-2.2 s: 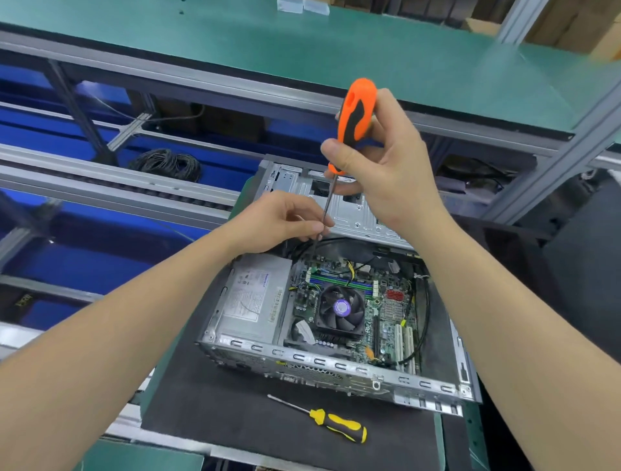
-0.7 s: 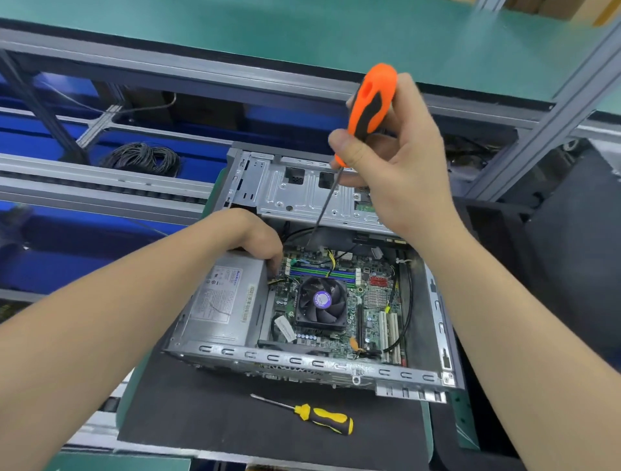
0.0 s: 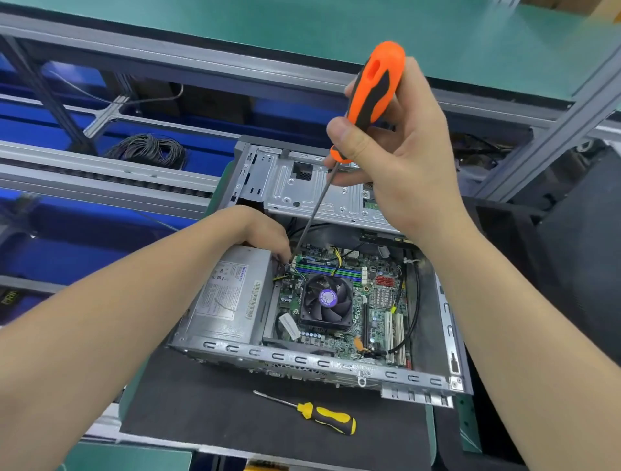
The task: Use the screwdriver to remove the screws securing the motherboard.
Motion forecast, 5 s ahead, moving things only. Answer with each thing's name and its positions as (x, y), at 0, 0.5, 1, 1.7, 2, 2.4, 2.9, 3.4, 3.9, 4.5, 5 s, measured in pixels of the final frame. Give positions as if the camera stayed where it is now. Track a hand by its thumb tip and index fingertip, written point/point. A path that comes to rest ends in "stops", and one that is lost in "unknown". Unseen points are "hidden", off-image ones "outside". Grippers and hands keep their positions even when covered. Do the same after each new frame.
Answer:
orange and black long screwdriver: (343, 150) (331, 163) (317, 187) (308, 173) (309, 177) (309, 175) (307, 173) (305, 176) (308, 175) (297, 176) (284, 181)
left hand: (286, 266)/(278, 266) (290, 267)/(283, 270) (278, 259)/(281, 266) (278, 268)/(276, 265) (275, 268)/(279, 269) (272, 266)/(279, 272) (276, 266)/(281, 269) (278, 267)/(282, 272) (279, 266)/(278, 271) (282, 268)/(280, 268) (291, 219)/(315, 214)
right hand: (337, 123)/(359, 107) (321, 136)/(343, 118) (305, 170)/(328, 156) (298, 150)/(323, 142) (299, 156)/(322, 150) (301, 152)/(324, 147) (296, 151)/(320, 143) (297, 154)/(320, 147) (297, 153)/(322, 148) (283, 165)/(298, 147) (274, 179)/(275, 163)

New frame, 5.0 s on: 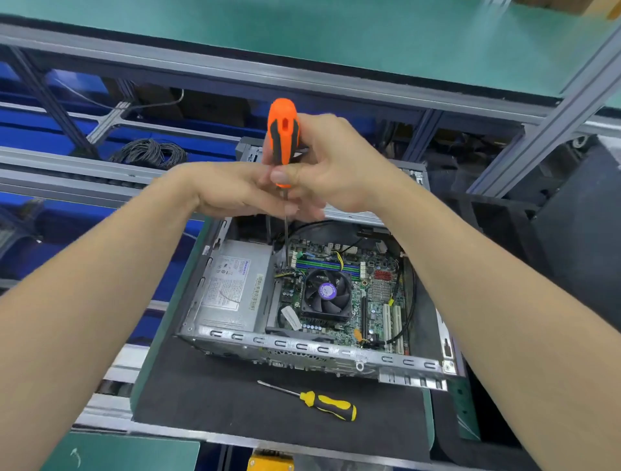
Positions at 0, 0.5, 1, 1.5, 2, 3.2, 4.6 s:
orange and black long screwdriver: (283, 179) (301, 177) (306, 172) (297, 165) (305, 166) (306, 171) (295, 170)
left hand: (290, 215)/(313, 210) (305, 210)/(317, 213) (310, 205)/(322, 208) (301, 200)/(310, 198) (300, 165)/(318, 162) (304, 179)/(324, 171) (313, 188)/(316, 178)
right hand: (274, 177)/(275, 162) (261, 106)/(316, 114) (285, 121)/(321, 125) (319, 130)/(289, 154) (270, 126)/(268, 126) (306, 160)/(287, 153) (245, 136)/(290, 128)

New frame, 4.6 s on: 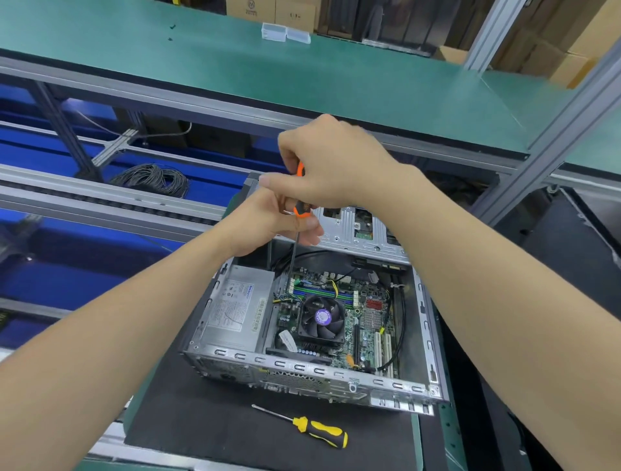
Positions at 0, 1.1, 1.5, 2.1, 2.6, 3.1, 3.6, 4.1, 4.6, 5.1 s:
orange and black long screwdriver: (301, 207) (303, 209) (301, 205) (299, 204) (303, 196) (316, 191) (312, 201) (311, 203) (310, 202) (309, 208)
left hand: (315, 222)/(318, 214) (305, 215)/(317, 206) (322, 218)/(315, 195) (312, 218)/(307, 205) (299, 244)/(304, 242) (280, 262)/(293, 267) (296, 270)/(301, 272) (295, 269)/(296, 272) (296, 271)/(300, 272) (306, 275)/(289, 274)
right hand: (262, 178)/(299, 173) (266, 190)/(292, 183) (284, 165)/(306, 164) (269, 187)/(280, 163) (293, 196)/(299, 180) (310, 201)/(305, 197) (305, 209)/(303, 205) (305, 210)/(303, 206) (303, 211)/(299, 207) (287, 224)/(292, 220)

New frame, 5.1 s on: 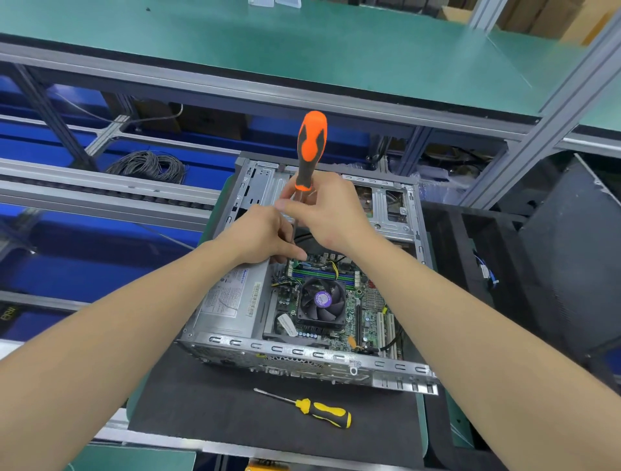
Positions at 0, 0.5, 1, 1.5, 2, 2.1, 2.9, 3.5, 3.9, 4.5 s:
orange and black long screwdriver: (303, 185) (305, 179) (309, 162) (329, 153) (362, 136) (371, 134) (325, 158) (308, 192) (355, 150) (417, 122)
left hand: (304, 257)/(286, 257) (273, 261)/(283, 265) (271, 270)/(276, 270) (294, 270)/(284, 264) (286, 253)/(289, 266) (292, 250)/(297, 262) (302, 233)/(304, 234) (299, 268)/(287, 264) (287, 326)/(287, 296) (295, 321)/(281, 277)
right hand: (279, 203)/(285, 199) (294, 204)/(287, 202) (300, 186)/(292, 186) (317, 178)/(309, 177) (343, 164)/(335, 164) (349, 160)/(343, 161) (307, 188)/(308, 188) (292, 219)/(293, 219) (333, 180)/(332, 182) (378, 151)/(377, 151)

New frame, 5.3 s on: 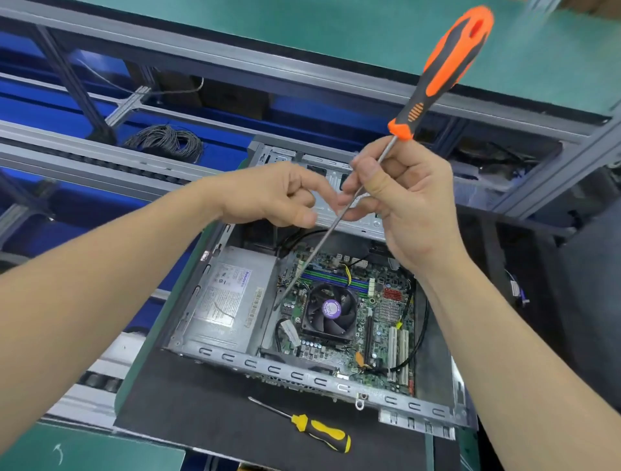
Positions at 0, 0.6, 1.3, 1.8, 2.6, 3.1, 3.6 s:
orange and black long screwdriver: (401, 130) (310, 222) (305, 225) (297, 245) (300, 272) (294, 284) (283, 283)
left hand: (316, 224)/(340, 213) (302, 187)/(329, 193) (305, 190)/(328, 215) (298, 226)/(319, 249) (292, 292)/(308, 295) (299, 290)/(317, 300) (292, 296)/(295, 302)
right hand: (356, 162)/(355, 164) (290, 250)/(290, 250) (285, 254)/(285, 257) (282, 283)/(281, 285) (273, 239)/(307, 242) (336, 256)/(294, 291) (247, 254)/(295, 241)

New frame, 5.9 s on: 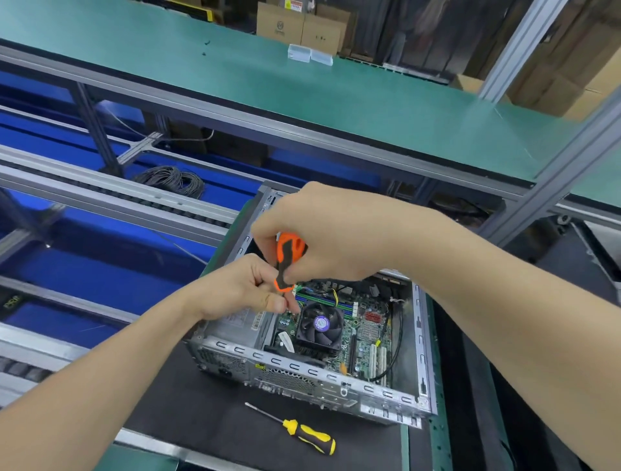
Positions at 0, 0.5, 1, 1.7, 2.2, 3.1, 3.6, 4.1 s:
orange and black long screwdriver: (284, 280) (300, 274) (299, 284) (301, 284) (299, 278) (299, 281) (302, 278) (296, 271)
left hand: (292, 303)/(277, 309) (296, 291)/(304, 301) (303, 307)/(284, 306) (293, 294)/(289, 306) (303, 297)/(278, 289) (301, 307)/(272, 293) (300, 294)/(264, 296) (295, 298)/(262, 286)

